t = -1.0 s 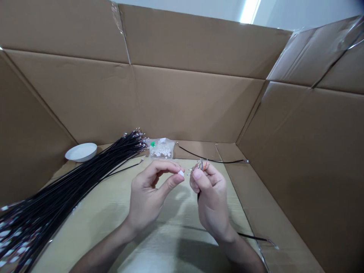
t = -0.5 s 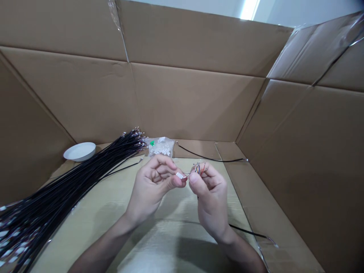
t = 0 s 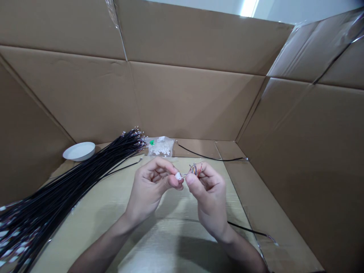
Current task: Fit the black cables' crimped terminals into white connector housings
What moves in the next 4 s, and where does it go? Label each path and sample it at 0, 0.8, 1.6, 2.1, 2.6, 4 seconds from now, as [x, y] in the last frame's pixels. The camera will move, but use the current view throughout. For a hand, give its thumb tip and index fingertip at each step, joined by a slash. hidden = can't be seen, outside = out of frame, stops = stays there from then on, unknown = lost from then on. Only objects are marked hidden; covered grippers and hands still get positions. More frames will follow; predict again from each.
black cable with crimped wires: [195, 171] [227, 218] [232, 217] [238, 225] [198, 199] [236, 221]
white connector housing: [179, 176] [181, 175] [180, 182] [180, 181] [178, 184] hidden
left hand: [184, 183]/[175, 176] [188, 177]/[176, 180] [181, 187]/[172, 185] [186, 185]/[175, 184] [181, 189]/[175, 167] [183, 198]/[178, 168]
right hand: [183, 177]/[190, 183] [182, 177]/[188, 185] [179, 183]/[189, 189] [181, 181]/[188, 186] [186, 175]/[188, 176] [170, 187]/[182, 172]

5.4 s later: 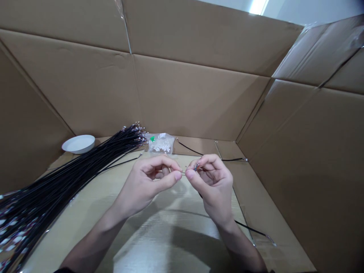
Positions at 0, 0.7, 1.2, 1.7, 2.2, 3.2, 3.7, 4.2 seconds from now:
black cable with crimped wires: [239, 223] [204, 207] [205, 207] [205, 207] [205, 207] [202, 205] [239, 226] [239, 227]
left hand: [185, 174]/[177, 177] [190, 177]/[177, 166] [190, 179]/[178, 167] [186, 177]/[178, 167] [191, 177]/[179, 167] [189, 173]/[176, 174] [189, 174]/[179, 173] [188, 174]/[175, 173]
right hand: [185, 174]/[197, 169] [187, 178]/[202, 173] [186, 177]/[202, 169] [187, 176]/[202, 168] [187, 177]/[202, 170] [186, 175]/[206, 171] stops

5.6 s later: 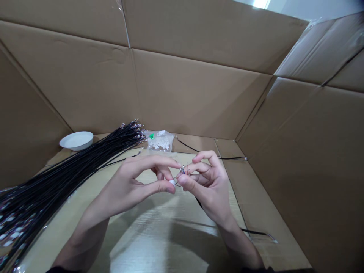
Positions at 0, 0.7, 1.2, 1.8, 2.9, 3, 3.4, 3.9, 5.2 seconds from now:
black cable with crimped wires: [200, 204] [240, 231] [195, 187] [245, 232] [208, 219] [208, 217] [204, 208] [205, 216] [205, 208]
white connector housing: [172, 182] [174, 176] [174, 178] [174, 177] [184, 173] [184, 173] [183, 175] [185, 173] [181, 168]
left hand: [177, 185]/[182, 170] [180, 179]/[177, 174] [182, 180]/[182, 173] [181, 179]/[182, 180] [194, 175]/[179, 172] [192, 173]/[180, 172] [193, 177]/[178, 177] [189, 176]/[184, 168] [176, 164]/[181, 178]
right hand: [176, 183]/[194, 165] [181, 172]/[200, 158] [175, 184]/[192, 158] [182, 179]/[198, 162] [186, 174]/[205, 157] [186, 174]/[206, 157] [183, 176]/[191, 177] [187, 174]/[204, 153] [186, 166]/[187, 166]

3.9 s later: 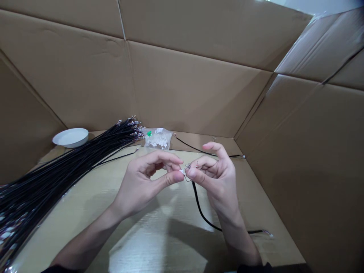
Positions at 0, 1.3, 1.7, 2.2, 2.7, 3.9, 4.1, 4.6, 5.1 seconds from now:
black cable with crimped wires: [204, 217] [203, 209] [200, 189] [203, 193] [205, 206] [201, 207] [199, 211] [194, 203] [200, 228]
white connector housing: [183, 172] [178, 167] [176, 164] [176, 167] [175, 168] [170, 168] [167, 167] [166, 167] [168, 181]
left hand: [188, 175]/[182, 167] [174, 162]/[179, 177] [180, 166]/[183, 156] [183, 169]/[180, 166] [179, 171]/[179, 175] [173, 169]/[183, 156] [169, 169]/[179, 157] [167, 168]/[174, 169] [169, 182]/[178, 184]
right hand: [185, 173]/[203, 151] [184, 165]/[185, 165] [183, 167]/[189, 161] [183, 168]/[193, 157] [183, 167]/[189, 156] [182, 170]/[191, 149] [176, 175]/[178, 167] [178, 172]/[181, 169] [181, 184]/[177, 177]

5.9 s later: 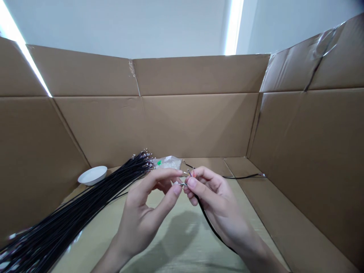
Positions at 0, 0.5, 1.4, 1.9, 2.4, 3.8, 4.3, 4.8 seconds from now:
black cable with crimped wires: [210, 224] [212, 231] [226, 237] [225, 235] [224, 234] [221, 234] stops
white connector housing: [176, 184] [183, 186] [190, 195] [191, 191] [189, 192] [186, 191] [189, 197] [186, 195]
left hand: [178, 186]/[184, 176] [177, 193]/[186, 193] [192, 194]/[194, 196] [172, 194]/[194, 197] [172, 197]/[193, 207] [176, 201]/[194, 208] [177, 199]/[192, 207] [177, 199]/[187, 204]
right hand: [186, 181]/[187, 187] [190, 185]/[191, 187] [199, 196]/[203, 197] [200, 195]/[203, 194] [199, 193]/[202, 193] [194, 191]/[198, 193] [192, 194]/[194, 198] [195, 193]/[194, 198]

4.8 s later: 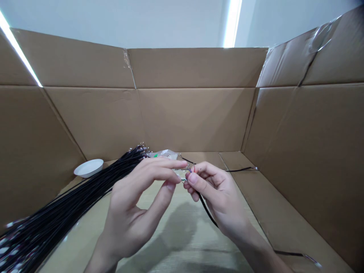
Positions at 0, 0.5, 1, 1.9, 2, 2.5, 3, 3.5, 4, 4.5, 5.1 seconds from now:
black cable with crimped wires: [209, 214] [209, 212] [210, 216] [209, 218] [209, 218] [209, 223] [208, 221] [209, 225] [208, 224] [206, 219] [282, 262]
white connector housing: [178, 179] [179, 174] [181, 174] [181, 174] [181, 175] [174, 184] [171, 188] [172, 192] [171, 196] [173, 193] [179, 186]
left hand: [169, 183]/[179, 186] [171, 182]/[180, 186] [168, 178]/[179, 177] [174, 179]/[180, 178] [174, 180]/[180, 179] [169, 177]/[182, 177] [164, 176]/[177, 177] [166, 174]/[178, 182] [178, 181]/[172, 195] [177, 180]/[177, 192] [183, 179]/[181, 188]
right hand: [187, 177]/[186, 183] [191, 170]/[186, 176] [191, 168]/[187, 178] [190, 169]/[187, 180] [190, 169]/[187, 181] [185, 178]/[182, 187] [181, 180]/[182, 191] [181, 183]/[181, 194] [179, 186]/[180, 197] [179, 190]/[181, 191] [186, 190]/[187, 189]

